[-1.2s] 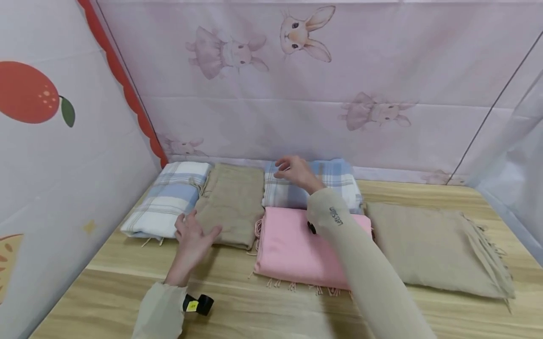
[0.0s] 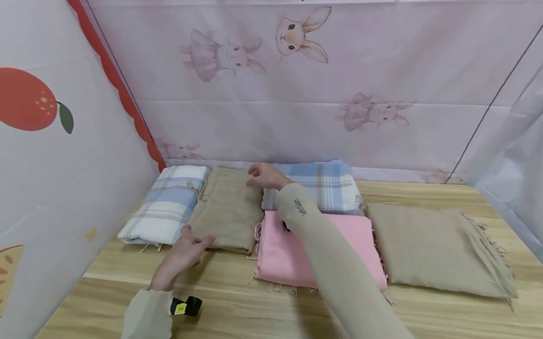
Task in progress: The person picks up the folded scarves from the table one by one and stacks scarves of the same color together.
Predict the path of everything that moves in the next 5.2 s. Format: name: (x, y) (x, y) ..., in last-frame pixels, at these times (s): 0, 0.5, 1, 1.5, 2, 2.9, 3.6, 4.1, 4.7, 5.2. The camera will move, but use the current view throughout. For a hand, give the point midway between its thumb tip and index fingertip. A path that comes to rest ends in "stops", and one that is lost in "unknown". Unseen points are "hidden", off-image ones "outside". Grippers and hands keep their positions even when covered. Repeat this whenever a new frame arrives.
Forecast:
folded beige scarf: (227, 207) (226, 208) (227, 208) (227, 207) (227, 203) (227, 204) (228, 210) (230, 213) (232, 218) (230, 213)
left hand: (196, 230) (197, 220) (196, 221) (218, 223) (203, 214) (209, 221) (207, 220) (209, 223) (209, 225) (202, 218)
right hand: (244, 177) (243, 182) (243, 184) (242, 185) (251, 187) (246, 181) (246, 178) (247, 180) (246, 182) (245, 174)

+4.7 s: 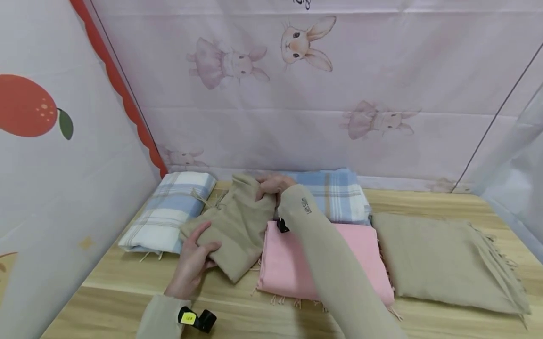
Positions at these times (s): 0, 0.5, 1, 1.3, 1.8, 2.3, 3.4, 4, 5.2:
folded beige scarf: (234, 225) (232, 221) (233, 214) (236, 211) (239, 205) (246, 200) (267, 196) (283, 196) (317, 199)
left hand: (211, 232) (204, 225) (198, 215) (201, 211) (202, 205) (206, 195) (226, 186) (240, 185) (272, 184)
right hand: (249, 189) (248, 181) (255, 181) (260, 178) (266, 175) (274, 171) (302, 172) (319, 176) (354, 183)

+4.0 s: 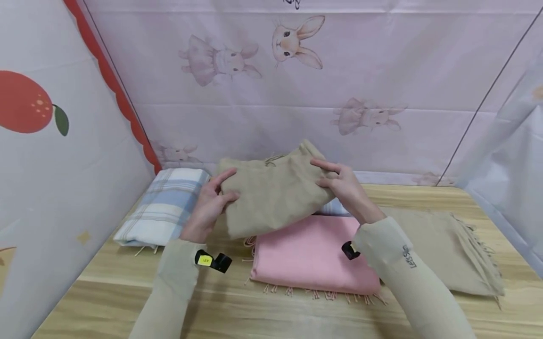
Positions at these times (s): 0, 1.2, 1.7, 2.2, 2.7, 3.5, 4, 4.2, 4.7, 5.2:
folded beige scarf: (275, 191) (307, 194) (321, 197) (336, 201) (351, 204) (369, 207) (379, 210) (386, 212) (398, 215) (414, 219)
left hand: (233, 180) (264, 179) (277, 182) (292, 184) (306, 186) (322, 188) (331, 190) (336, 192) (347, 195) (359, 198)
right hand: (310, 172) (343, 178) (356, 182) (372, 187) (389, 192) (409, 198) (420, 202) (426, 204) (440, 207) (457, 211)

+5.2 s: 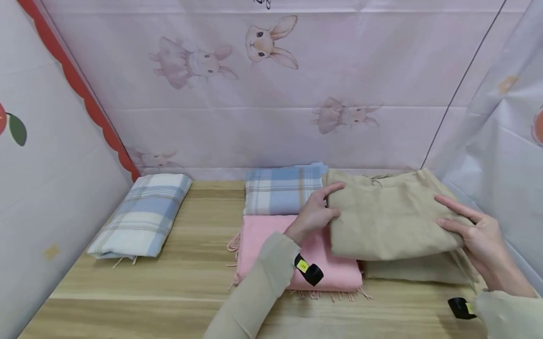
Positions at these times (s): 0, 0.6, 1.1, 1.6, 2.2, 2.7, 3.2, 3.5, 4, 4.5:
folded beige scarf: (391, 216) (409, 219) (417, 222) (422, 225) (420, 235) (415, 239) (415, 240) (413, 241) (408, 242) (408, 242)
left hand: (339, 197) (353, 199) (360, 205) (361, 207) (361, 215) (358, 219) (359, 221) (357, 219) (335, 203) (301, 198)
right hand: (431, 206) (448, 208) (458, 213) (461, 214) (454, 222) (447, 238) (447, 239) (451, 237) (441, 207) (383, 188)

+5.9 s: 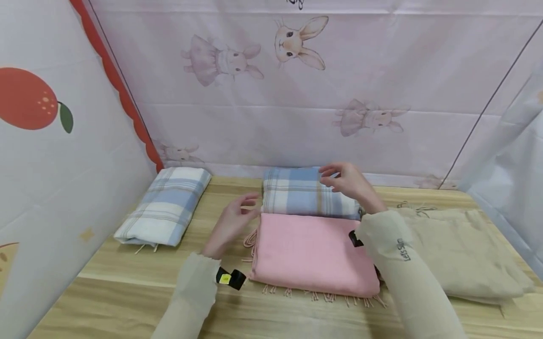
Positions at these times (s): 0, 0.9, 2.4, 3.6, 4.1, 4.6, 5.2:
blue and white plaid scarf: (166, 205) (166, 205) (166, 203) (188, 210) (197, 215) (194, 215) (192, 216)
left hand: (255, 202) (219, 210) (166, 213) (178, 224) (172, 217) (145, 225) (149, 231)
right hand: (316, 176) (264, 173) (230, 189) (227, 195) (234, 190) (233, 187) (228, 186)

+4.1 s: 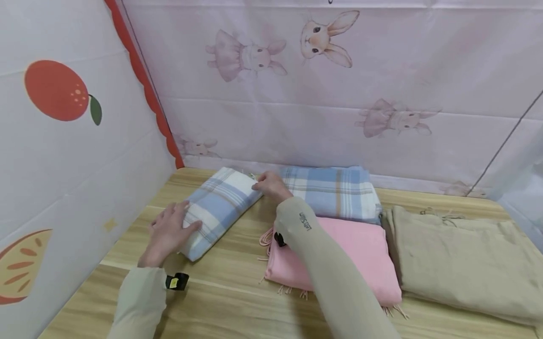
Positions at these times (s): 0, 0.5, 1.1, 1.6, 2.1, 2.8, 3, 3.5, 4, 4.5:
blue and white plaid scarf: (216, 211) (212, 212) (210, 212) (209, 210) (208, 207) (205, 196) (207, 193) (214, 187) (225, 182) (236, 180)
left hand: (191, 212) (165, 219) (168, 225) (168, 223) (168, 215) (160, 202) (160, 199) (167, 191) (178, 184) (190, 181)
right hand: (252, 188) (250, 184) (245, 184) (240, 182) (244, 182) (242, 170) (243, 168) (252, 164) (262, 159) (273, 158)

